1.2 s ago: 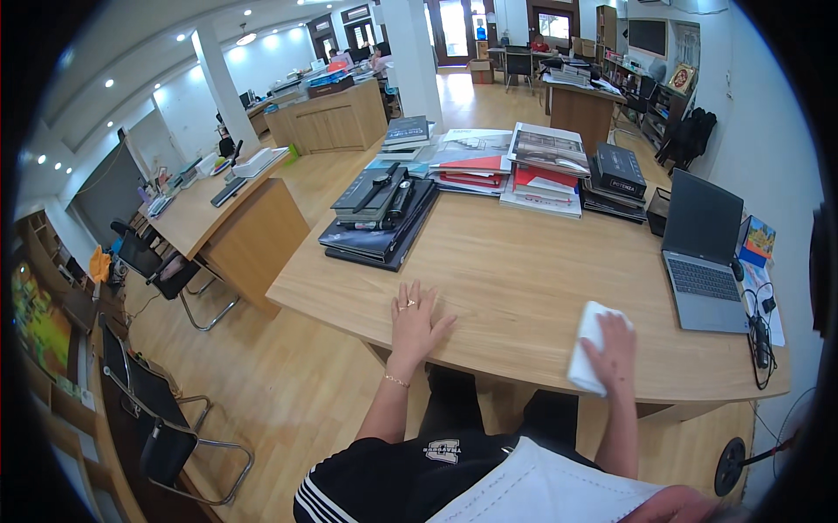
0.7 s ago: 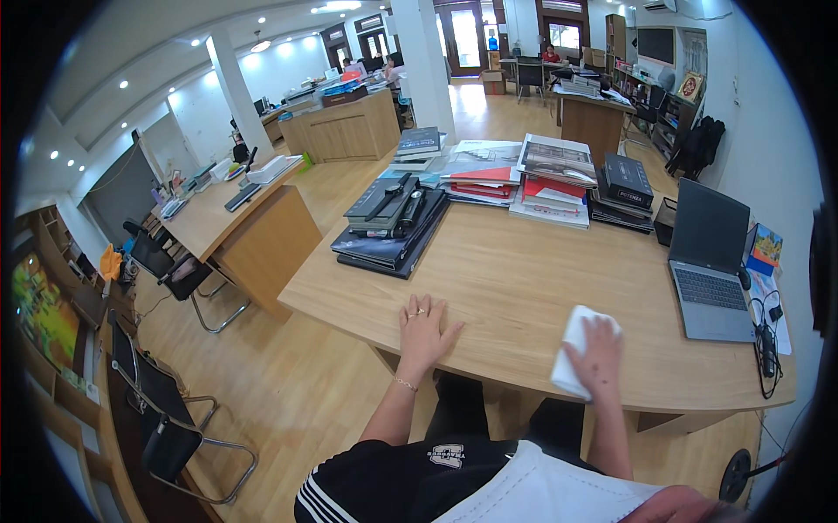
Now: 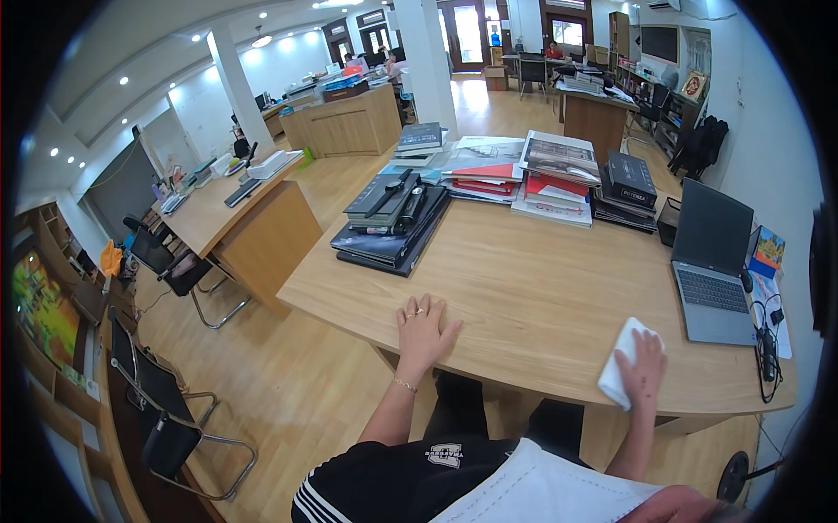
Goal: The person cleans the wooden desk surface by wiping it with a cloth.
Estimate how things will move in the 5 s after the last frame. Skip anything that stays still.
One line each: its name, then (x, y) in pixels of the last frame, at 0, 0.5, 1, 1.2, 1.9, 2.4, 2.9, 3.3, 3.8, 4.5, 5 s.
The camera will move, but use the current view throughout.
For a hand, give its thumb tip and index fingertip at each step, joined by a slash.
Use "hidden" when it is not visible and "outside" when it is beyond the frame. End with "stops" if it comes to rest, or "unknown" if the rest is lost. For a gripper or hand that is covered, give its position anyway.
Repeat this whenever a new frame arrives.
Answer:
white folded cloth: (628, 362) (578, 352) (512, 359) (555, 359) (528, 352) (508, 347) (555, 349) (644, 352) (561, 339) (531, 355) (651, 360)
right hand: (614, 356)/(633, 333) (573, 347)/(594, 321) (493, 364)/(502, 329) (538, 361)/(550, 329) unknown

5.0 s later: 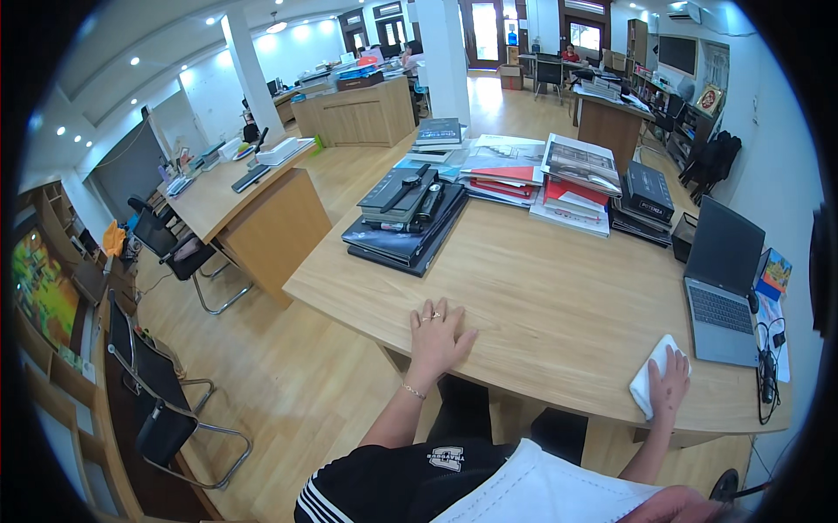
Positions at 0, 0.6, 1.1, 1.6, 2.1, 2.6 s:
white folded cloth: (657, 375) (500, 365) (586, 374) (639, 385) (703, 402) (739, 391)
left hand: (474, 332)/(459, 308) (472, 331)/(459, 308) (462, 329)/(450, 307) (456, 326)/(446, 304) (451, 324)/(440, 303) (446, 321)/(436, 301)
right hand: (648, 365)/(667, 348) (482, 367)/(495, 332) (569, 370)/(589, 340) (624, 384)/(651, 366) (689, 394)/(710, 384) (733, 377)/(747, 377)

